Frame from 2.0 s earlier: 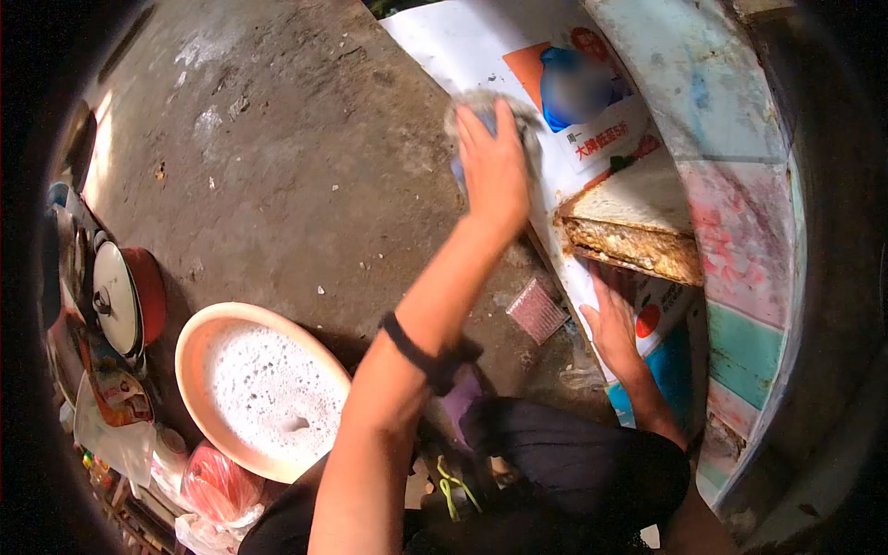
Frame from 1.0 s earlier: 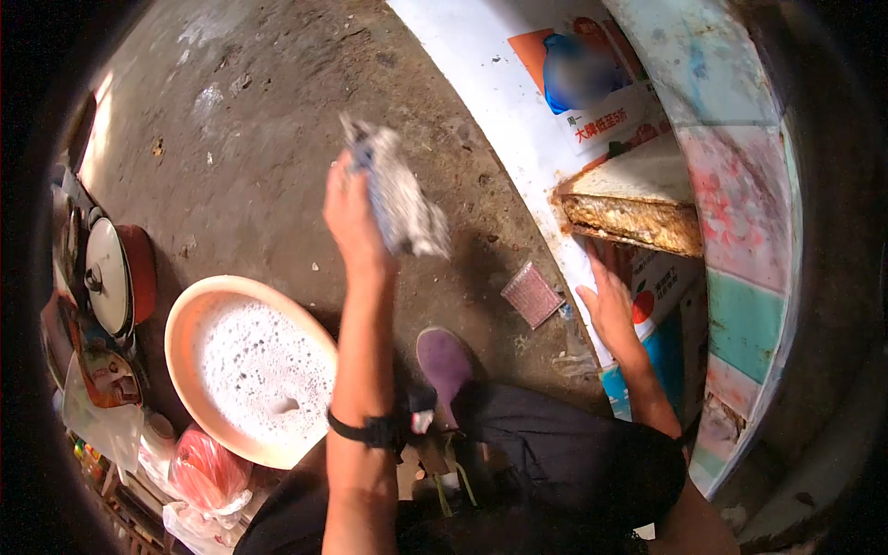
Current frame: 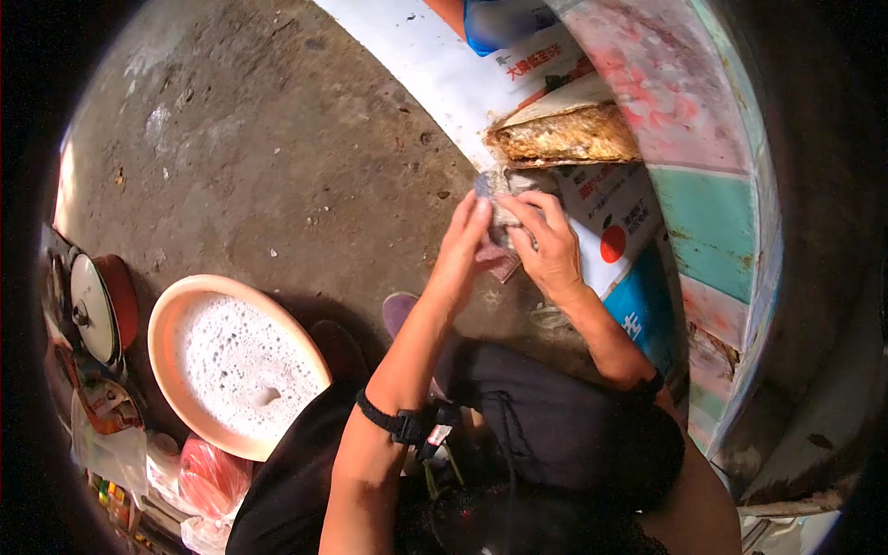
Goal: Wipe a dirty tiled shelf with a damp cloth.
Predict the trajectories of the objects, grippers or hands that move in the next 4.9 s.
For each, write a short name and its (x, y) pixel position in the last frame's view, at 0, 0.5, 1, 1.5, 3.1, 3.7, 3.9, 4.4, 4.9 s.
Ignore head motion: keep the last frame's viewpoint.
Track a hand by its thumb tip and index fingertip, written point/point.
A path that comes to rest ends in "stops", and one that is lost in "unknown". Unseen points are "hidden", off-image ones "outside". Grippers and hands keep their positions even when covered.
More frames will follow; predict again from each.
blue-gray cleaning cloth: (505, 205) (442, 165) (491, 178) (477, 161) (457, 139) (503, 214) (394, 141) (482, 85) (396, 60)
left hand: (484, 204)/(485, 195) (406, 144)/(424, 143) (489, 183)/(464, 163) (472, 155)/(456, 138) (448, 136)/(438, 114) (497, 213)/(490, 189) (394, 140)/(384, 120) (471, 97)/(501, 83) (413, 56)/(396, 34)
right hand: (517, 232)/(507, 200) (535, 224)/(544, 185) (535, 225)/(539, 184) (530, 227)/(541, 185) (527, 225)/(537, 184) (526, 223)/(536, 186) (528, 224)/(537, 179) (525, 226)/(538, 188) (525, 229)/(536, 179)

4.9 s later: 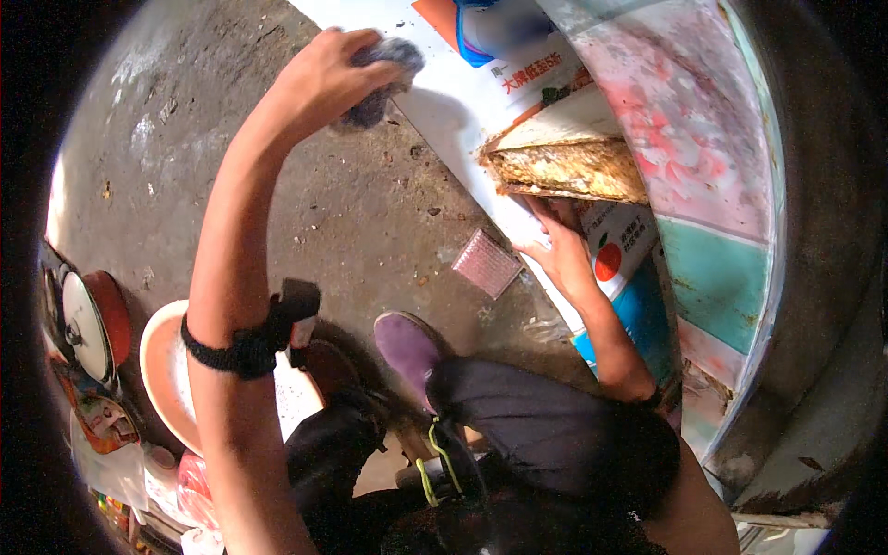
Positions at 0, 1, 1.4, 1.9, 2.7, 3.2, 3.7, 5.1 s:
blue-gray cleaning cloth: (380, 76) (443, 79) (430, 90) (432, 95) (417, 83) (445, 248) (587, 192) (546, 284)
left hand: (397, 72)/(380, 46) (477, 101)/(499, 89) (469, 134)/(484, 112) (461, 137)/(475, 117) (445, 112)/(460, 93) (461, 252)/(448, 244) (489, 261)/(493, 256) (395, 263)/(403, 255)
right hand: (517, 248)/(528, 197) (511, 247)/(524, 204) (513, 250)/(525, 206) (513, 246)/(526, 201) (513, 248)/(525, 200) (509, 241)/(520, 192) (593, 198)/(618, 180) (557, 300)/(541, 289)

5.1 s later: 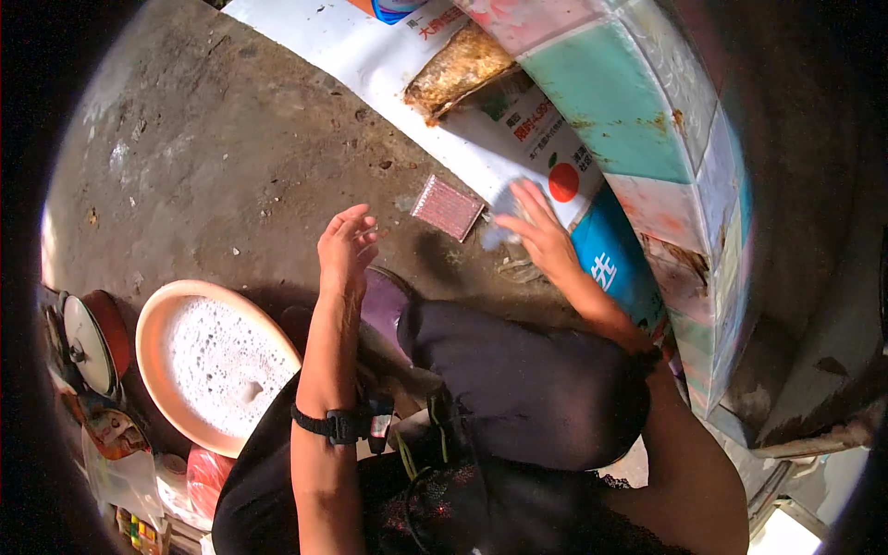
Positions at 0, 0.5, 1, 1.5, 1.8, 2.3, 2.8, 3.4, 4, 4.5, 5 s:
blue-gray cleaning cloth: (509, 215) (431, 161) (497, 160) (465, 143) (466, 229) (478, 166) (524, 178) (498, 175) (465, 172) (511, 115) (453, 154)
left hand: (357, 215)/(364, 207) (375, 219)/(382, 212) (364, 224)/(371, 218) (360, 221)/(367, 215) (354, 221)/(360, 214) (264, 203)/(280, 182) unknown
right hand: (524, 230)/(504, 220) (454, 177)/(430, 168) (517, 161)/(498, 141) (488, 159)/(469, 140) (486, 212)/(460, 198) (492, 193)/(466, 174) (527, 202)/(530, 167) (563, 193)/(565, 180) (509, 186)/(481, 160) (529, 122)/(532, 100) (472, 174)/(445, 164)

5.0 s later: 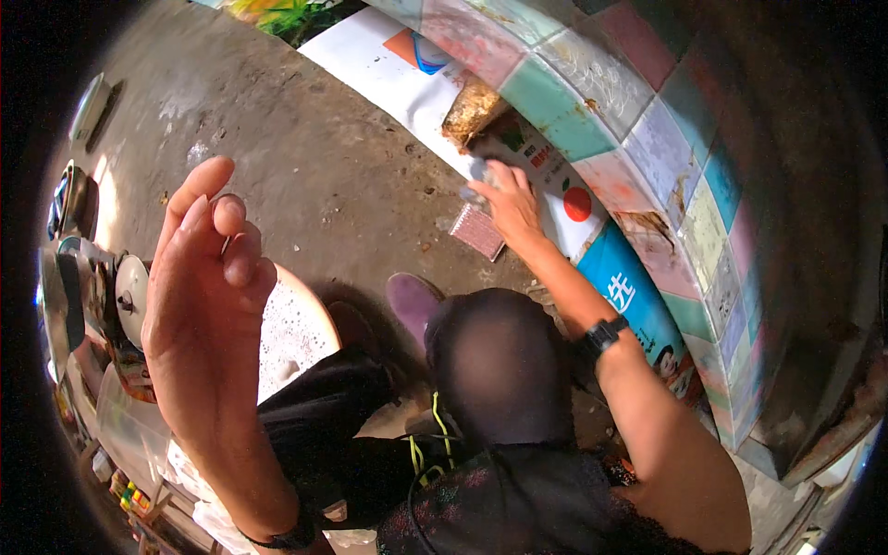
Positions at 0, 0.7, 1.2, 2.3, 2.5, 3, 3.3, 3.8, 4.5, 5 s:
blue-gray cleaning cloth: (480, 180) (478, 189) (478, 191) (638, 121) (477, 31) (697, 133) (632, 78) (614, 161) (446, 31) (584, 134)
left hand: (189, 215)/(226, 157) (161, 256)/(191, 191) (174, 239)/(205, 184) (150, 215)/(181, 140) (170, 210)/(201, 137) (142, 201)/(172, 123) (157, 183)/(192, 96) (109, 298)/(116, 186) (113, 238)/(128, 154) (79, 381)/(63, 319)
right hand: (496, 198)/(474, 188) (490, 199)/(474, 192) (501, 187)/(488, 176) (663, 170)/(653, 123) (524, 53)/(496, 15) (720, 127)/(719, 110) (657, 95)/(650, 74) (658, 185)/(640, 143) (484, 36)/(451, 11) (658, 186)/(637, 129)

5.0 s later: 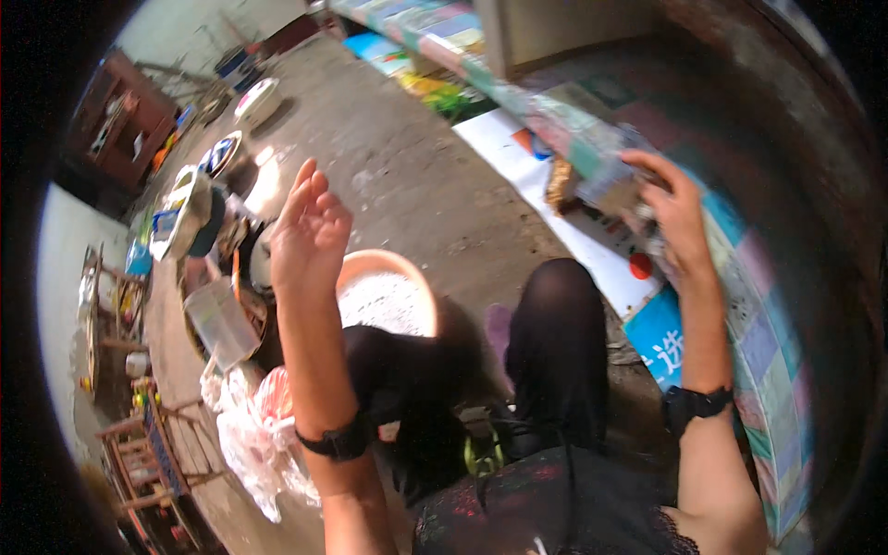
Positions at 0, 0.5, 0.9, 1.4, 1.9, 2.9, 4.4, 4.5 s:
blue-gray cleaning cloth: (613, 180) (444, 189) (373, 239) (381, 316) (371, 345) (377, 319) stops
peach plastic wash basin: (377, 308) (377, 308) (377, 308) (377, 308) (379, 327) stops
left hand: (307, 183)/(315, 159) (338, 228)/(390, 219) (309, 279)/(331, 261) (355, 310)/(360, 302) (358, 338)/(351, 340) (343, 389)/(339, 396) (401, 389)/(400, 388) (402, 390)/(400, 390)
right hand: (647, 195)/(625, 162) (481, 159)/(447, 159) (378, 205)/(354, 216) (385, 296)/(383, 289) (437, 291)/(436, 285) (435, 320)/(438, 310) (450, 334)/(449, 329) (450, 335)/(449, 330)

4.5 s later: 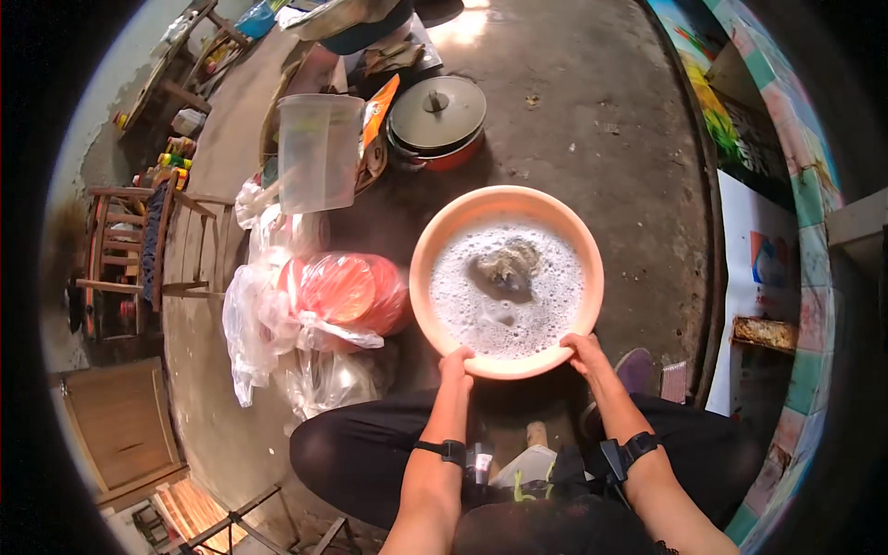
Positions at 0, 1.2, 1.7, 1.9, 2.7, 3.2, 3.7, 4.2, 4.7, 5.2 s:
peach plastic wash basin: (506, 282) (552, 203) (565, 157) (563, 143) (562, 117) (581, 106) stops
small stool with pale seat: (527, 465) (527, 465) (527, 465) (527, 465) (527, 465) (527, 465) (527, 465) (530, 465) (532, 402) (532, 340)
left hand: (470, 351)/(465, 345) (513, 272)/(504, 263) (519, 212)/(511, 207) (516, 192)/(509, 187) (498, 154)/(498, 154) (565, 259)/(564, 262) (610, 343)/(611, 338) (557, 450)/(552, 443) (562, 444)/(558, 443) (531, 324)/(529, 324)
right hand: (562, 342)/(560, 332) (606, 267)/(602, 257) (612, 217)/(608, 214) (608, 199)/(604, 195) (590, 159)/(590, 157) (619, 164)/(619, 159) (660, 121)/(635, 94) (644, 152)/(628, 119) (602, 115)/(593, 106) (651, 44)/(645, 32)

